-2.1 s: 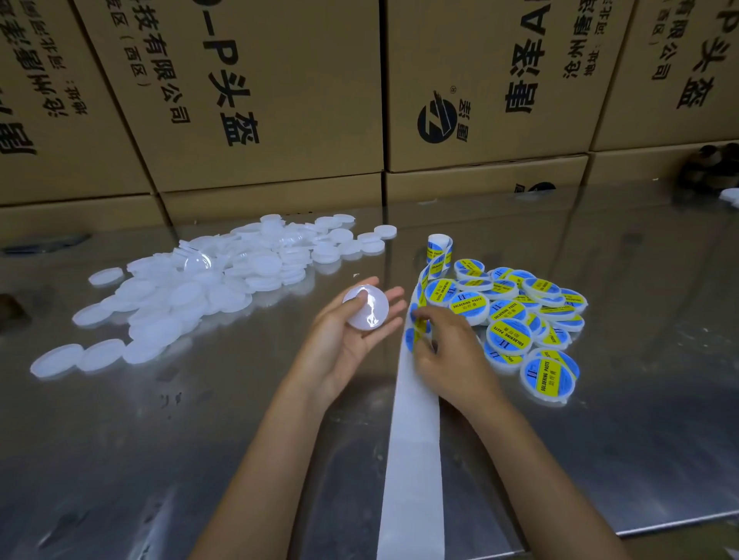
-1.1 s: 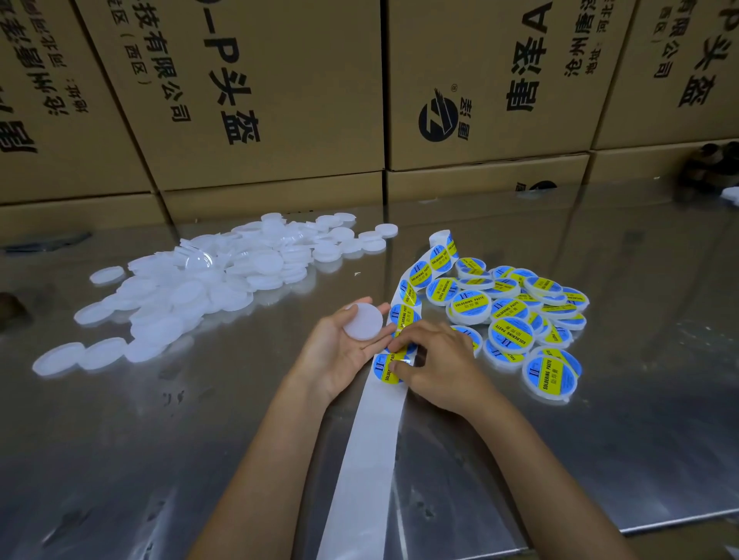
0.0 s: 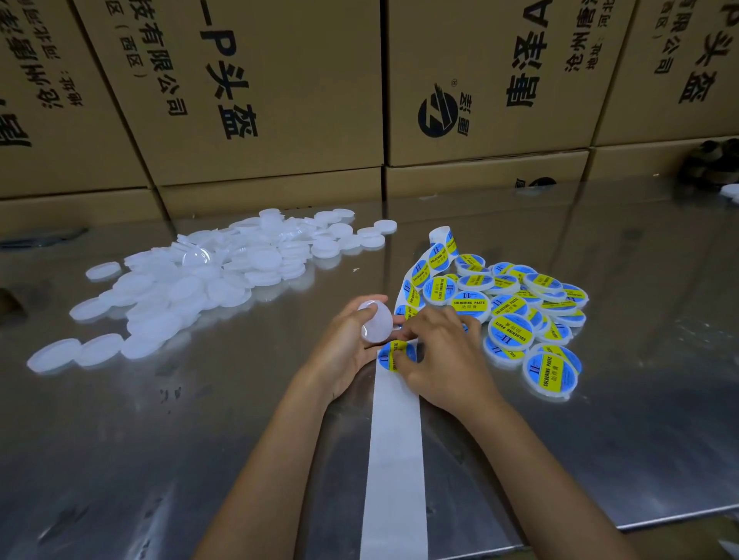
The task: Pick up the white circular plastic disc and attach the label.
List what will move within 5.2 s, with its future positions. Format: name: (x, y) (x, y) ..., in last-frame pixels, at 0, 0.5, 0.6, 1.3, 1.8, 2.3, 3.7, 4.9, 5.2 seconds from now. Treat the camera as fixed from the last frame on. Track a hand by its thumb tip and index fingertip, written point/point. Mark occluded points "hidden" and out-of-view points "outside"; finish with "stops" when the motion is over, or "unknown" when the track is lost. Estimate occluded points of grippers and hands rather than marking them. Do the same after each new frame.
white plastic disc: (375, 321) (371, 322) (371, 317) (400, 313) (399, 312) (394, 309) (399, 306) (413, 315) (402, 309)
round blue and yellow label: (395, 356) (409, 314) (411, 311) (402, 313) (399, 312) (393, 310) (400, 307) (413, 315) (403, 309)
label backing strip: (396, 410) (395, 408) (397, 406) (424, 404) stops
left hand: (372, 308)/(389, 303) (368, 302)/(385, 302) (359, 300)/(384, 297) (374, 284)/(413, 289) (396, 292)/(414, 286) (401, 297)/(415, 286) (400, 304)/(403, 284) (407, 313)/(414, 298) (401, 311)/(398, 291)
right hand: (396, 344)/(397, 332) (408, 317)/(415, 303) (410, 313)/(417, 301) (395, 318)/(407, 299) (392, 318)/(405, 289) (394, 319)/(403, 283) (406, 300)/(399, 308) (422, 295)/(406, 293) (413, 302)/(404, 292)

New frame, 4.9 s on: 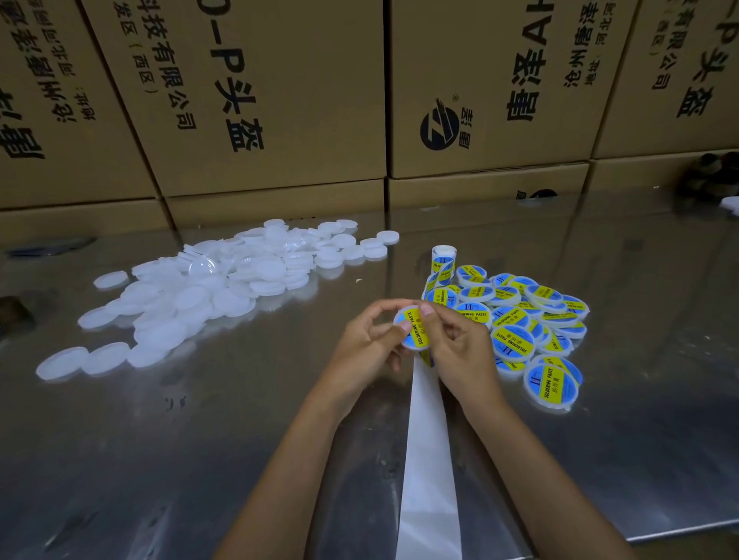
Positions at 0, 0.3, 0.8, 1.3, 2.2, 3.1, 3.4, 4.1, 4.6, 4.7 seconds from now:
white plastic disc: (415, 327) (404, 320) (407, 319) (397, 331) (489, 313) stops
white plastic disc: hidden hidden hidden hidden hidden hidden hidden (341, 295) (374, 328) (376, 328)
round blue and yellow label: (415, 327) (404, 320) (407, 319) (397, 331) (489, 313) stops
round blue and yellow label: hidden hidden hidden hidden (412, 337) (412, 337) (412, 337) (412, 337) (416, 366) (415, 368)
label backing strip: (427, 416) (427, 416) (427, 416) (427, 416) (427, 416) (392, 390) (395, 381) (410, 404) (408, 421) (411, 421)
left hand: (409, 324)/(416, 309) (403, 321)/(400, 302) (403, 317)/(406, 302) (394, 311)/(391, 314) (356, 331)/(368, 312) (330, 266)/(320, 248) (341, 258)/(332, 256) (353, 303)/(334, 273) (386, 340)/(369, 314) (387, 338)/(374, 315)
right hand: (424, 306)/(408, 305) (415, 313)/(406, 303) (414, 318)/(408, 303) (407, 318)/(399, 313) (452, 317)/(449, 294) (399, 337)/(393, 327) (399, 335)/(392, 323) (412, 347)/(415, 335) (413, 365)/(416, 346) (412, 367)/(415, 349)

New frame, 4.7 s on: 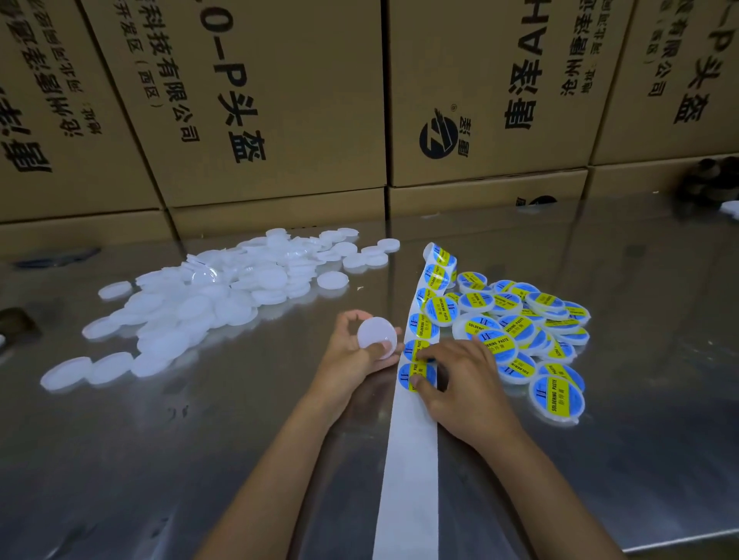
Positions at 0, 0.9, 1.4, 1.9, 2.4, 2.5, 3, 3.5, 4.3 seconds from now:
white plastic disc: (376, 336) (390, 328) (383, 334) (371, 321) (376, 322) (376, 322) (378, 318) (388, 325) (384, 326)
round blue and yellow label: (416, 375) (421, 370) (440, 333) (375, 318) (376, 323) (376, 322) (376, 318) (387, 324) (383, 325)
label backing strip: (412, 430) (425, 429) (399, 417) (410, 419) stops
left hand: (388, 346)/(375, 322) (393, 337)/(407, 311) (378, 319)/(394, 315) (357, 309)/(380, 301) (362, 311)/(388, 305) (364, 311)/(389, 305) (361, 310)/(387, 305) (374, 314)/(403, 309) (370, 314)/(398, 310)
right hand: (413, 375)/(416, 356) (423, 369)/(421, 362) (436, 334)/(452, 327) (375, 324)/(390, 308) (371, 326)/(389, 310) (373, 325)/(390, 310) (360, 330)/(394, 298) (400, 308)/(408, 321) (385, 313)/(400, 317)

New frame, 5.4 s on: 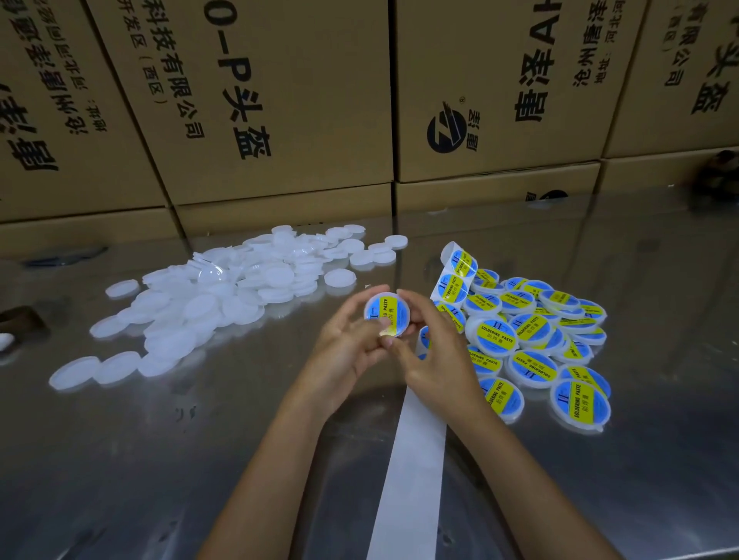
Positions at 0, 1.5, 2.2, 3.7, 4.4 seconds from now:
white plastic disc: (387, 315) hidden (494, 338) hidden hidden
white plastic disc: hidden hidden hidden (380, 325) (364, 326)
round blue and yellow label: (387, 315) hidden (494, 338) hidden hidden
round blue and yellow label: (425, 369) (425, 369) hidden (400, 388) (405, 319)
label backing strip: (421, 424) (421, 424) (423, 413) (406, 444) (409, 432)
left hand: (388, 319)/(391, 291) (351, 327)/(358, 310) (335, 282)/(338, 285) (373, 319)/(374, 331) (357, 324)/(363, 299)
right hand: (388, 340)/(393, 297) (455, 320)/(467, 300) (401, 334)/(398, 337) (396, 377)/(394, 369) (399, 323)/(414, 307)

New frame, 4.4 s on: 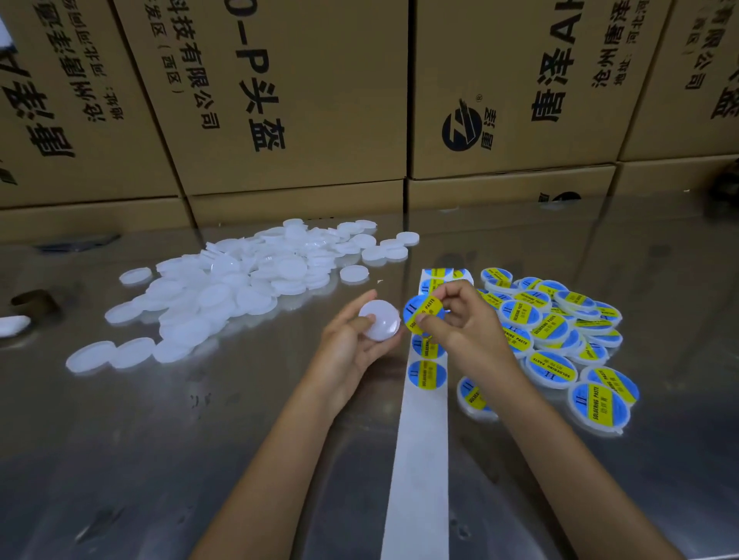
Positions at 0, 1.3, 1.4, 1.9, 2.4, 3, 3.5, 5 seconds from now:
white plastic disc: (379, 320) (404, 318) (409, 321) (392, 324) (409, 316) (392, 327) (416, 311) hidden
round blue and yellow label: (424, 314) (405, 317) (409, 321) (392, 324) (409, 316) (392, 327) (416, 311) hidden
left hand: (373, 318)/(379, 294) (395, 311)/(410, 294) (400, 317)/(417, 298) (399, 321)/(392, 303) (402, 320)/(406, 295) (386, 308)/(382, 308) (398, 327)/(395, 291) (356, 279)/(347, 271)
right hand: (417, 317)/(432, 302) (391, 319)/(417, 307) (403, 312)/(425, 315) (392, 324)/(398, 309) (408, 315)/(410, 296) (381, 347)/(395, 312) (407, 321)/(430, 291) (404, 340)/(402, 344)

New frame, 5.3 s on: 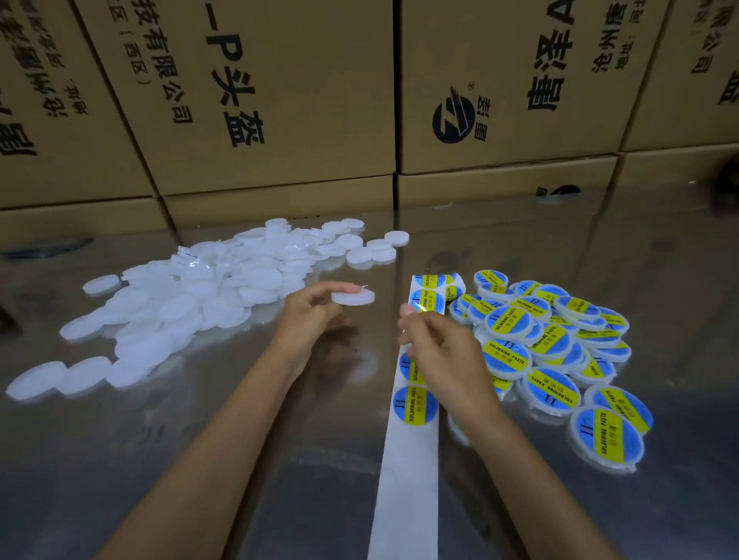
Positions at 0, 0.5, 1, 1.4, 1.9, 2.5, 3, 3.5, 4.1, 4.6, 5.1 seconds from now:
white plastic disc: (353, 297) (384, 346) (372, 349) (362, 342) (353, 338) (375, 342) (383, 343) (379, 340) (365, 348) (391, 351) (365, 360)
round blue and yellow label: (415, 405) (415, 405) (399, 412) (389, 398) (377, 365) (386, 339) (387, 341) (380, 338) (367, 346) (393, 349) (367, 358)
label backing strip: (410, 453) (410, 453) (405, 469) (400, 458) (379, 441) (402, 451) stops
left hand: (346, 311)/(361, 291) (382, 347)/(391, 310) (372, 344)/(386, 319) (360, 340)/(377, 315) (350, 338)/(365, 313) (364, 332)/(384, 310) (365, 330)/(388, 310) (366, 333)/(387, 311) (375, 335)/(372, 318) (389, 351)/(401, 321) (362, 324)/(356, 340)
right hand: (403, 304)/(399, 338) (405, 334)/(403, 342) (400, 411)/(393, 381) (389, 387)/(388, 374) (385, 357)/(387, 353) (380, 340)/(397, 326) (378, 343)/(393, 328) (363, 347)/(392, 329) (372, 334)/(381, 328) (404, 323)/(407, 343) (367, 355)/(377, 345)

